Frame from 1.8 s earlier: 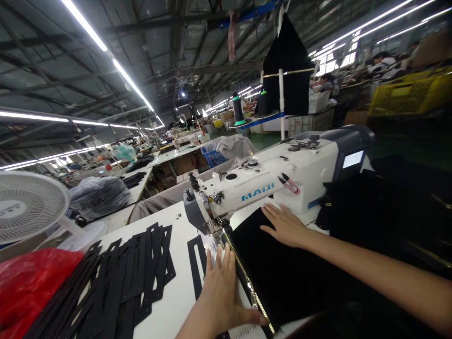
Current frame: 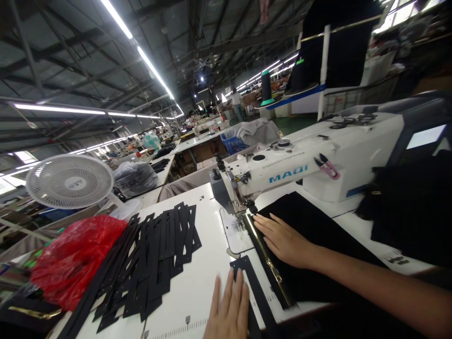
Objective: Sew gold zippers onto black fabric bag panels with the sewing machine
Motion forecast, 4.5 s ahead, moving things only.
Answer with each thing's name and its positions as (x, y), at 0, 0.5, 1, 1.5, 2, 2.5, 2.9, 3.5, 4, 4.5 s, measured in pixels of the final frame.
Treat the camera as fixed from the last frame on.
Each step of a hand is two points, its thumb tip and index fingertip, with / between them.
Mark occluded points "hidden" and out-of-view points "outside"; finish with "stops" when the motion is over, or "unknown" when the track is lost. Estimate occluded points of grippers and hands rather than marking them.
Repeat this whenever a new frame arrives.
black fabric panel with gold zipper: (311, 245) (321, 268) (314, 263) (310, 255) (306, 247) (305, 250) (307, 253) (298, 241) (305, 245) (306, 248)
black slotted zipper trim strip: (256, 306) (251, 292) (268, 281) (261, 267) (255, 248) (252, 252) (258, 262) (258, 253) (261, 257) (263, 260)
left hand: (239, 314)/(251, 286) (227, 258)/(240, 243) (240, 247)/(251, 238) (242, 244)/(250, 237) unknown
right hand: (266, 237)/(252, 226) (266, 259)/(251, 243) (264, 260)/(248, 241) (259, 249)/(244, 231) (259, 246)/(245, 228) (257, 248)/(247, 227) (260, 254)/(246, 233) (255, 245)/(241, 228) (257, 243)/(243, 227) (258, 245)/(245, 229)

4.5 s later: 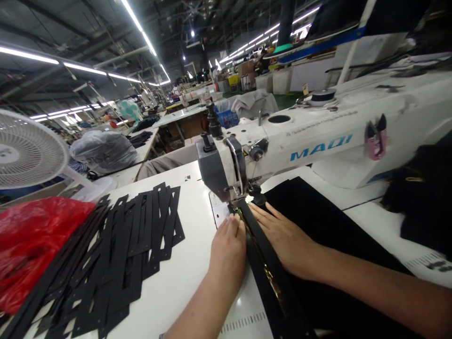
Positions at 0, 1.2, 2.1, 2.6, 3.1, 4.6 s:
black fabric panel with gold zipper: (321, 250) (319, 241) (313, 233) (299, 216) (286, 206) (291, 204)
black slotted zipper trim strip: (263, 262) (254, 251) (251, 237) (244, 222) (239, 210) (238, 214)
left hand: (241, 232)/(247, 223) (243, 265)/(257, 247) (236, 262)/(252, 246) (230, 239)/(246, 228) (228, 226)/(240, 223) (240, 246)/(246, 240)
right hand: (255, 241)/(239, 220) (298, 311)/(270, 302) (281, 299)/(262, 298) (265, 264)/(252, 267) (254, 239)/(239, 240) unknown

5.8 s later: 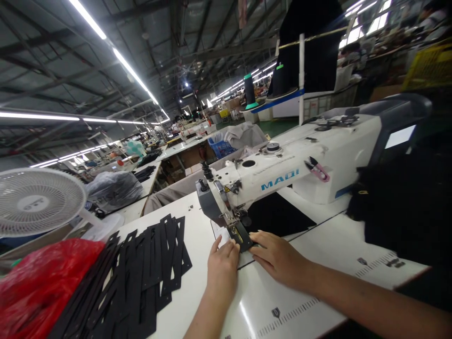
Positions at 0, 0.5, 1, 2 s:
left hand: (234, 251)/(242, 246) (237, 250)/(243, 246) (238, 246)/(242, 246) (229, 237)/(236, 236)
right hand: (255, 253)/(247, 254) (253, 248)/(244, 243) (251, 243)/(243, 242) (244, 234)/(237, 240)

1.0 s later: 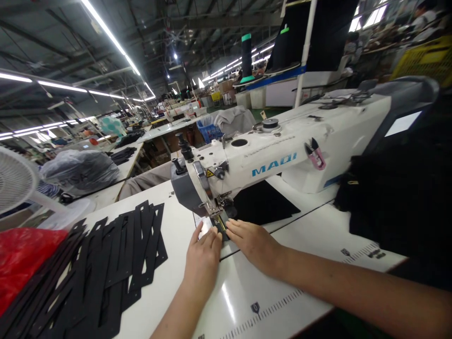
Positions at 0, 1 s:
left hand: (218, 239)/(224, 238) (209, 228)/(217, 227)
right hand: (233, 235)/(225, 233) (226, 225)/(218, 231)

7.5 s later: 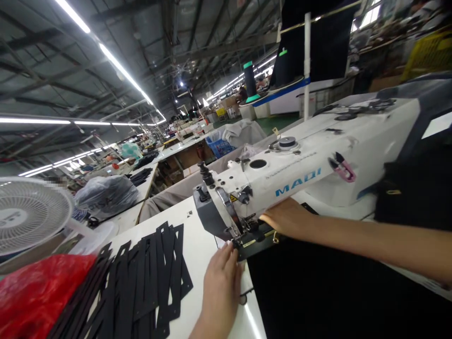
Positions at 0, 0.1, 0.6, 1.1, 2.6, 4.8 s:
black fabric panel with gold zipper: (332, 287) (326, 300) (352, 315) (337, 289) (311, 301) (321, 277)
black slotted zipper trim strip: (272, 233) (279, 230) (279, 228) (277, 224) (288, 304) (266, 295)
left hand: (239, 265)/(242, 253) (239, 263)/(244, 254) (237, 256)/(243, 254) (241, 258)/(247, 253) (285, 320)/(299, 304) (250, 288)/(261, 255)
right hand: (263, 233)/(267, 234) (270, 263)/(272, 262) (255, 261)/(249, 256) (253, 249)/(247, 250) outside (290, 186)/(289, 203)

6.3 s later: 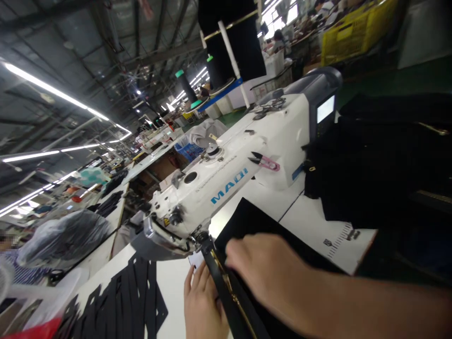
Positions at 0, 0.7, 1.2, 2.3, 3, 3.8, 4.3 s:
black fabric panel with gold zipper: (265, 268) (276, 275) (274, 270) (272, 270) (263, 251) (247, 239) (252, 231)
black slotted zipper trim strip: (230, 294) (242, 309) (247, 317) (229, 300) (221, 282) (214, 267) (224, 268)
left hand: (216, 292)/(223, 265) (215, 295)/(215, 277) (218, 298)/(224, 275) (224, 316)/(231, 290) (218, 300)/(226, 280) (217, 295)/(222, 274) (221, 302)/(222, 271)
right hand: (230, 257)/(230, 260) (221, 260)/(216, 258) (225, 272)/(211, 262) outside (247, 327)/(237, 322) (218, 277)/(218, 274) (215, 246)/(218, 246)

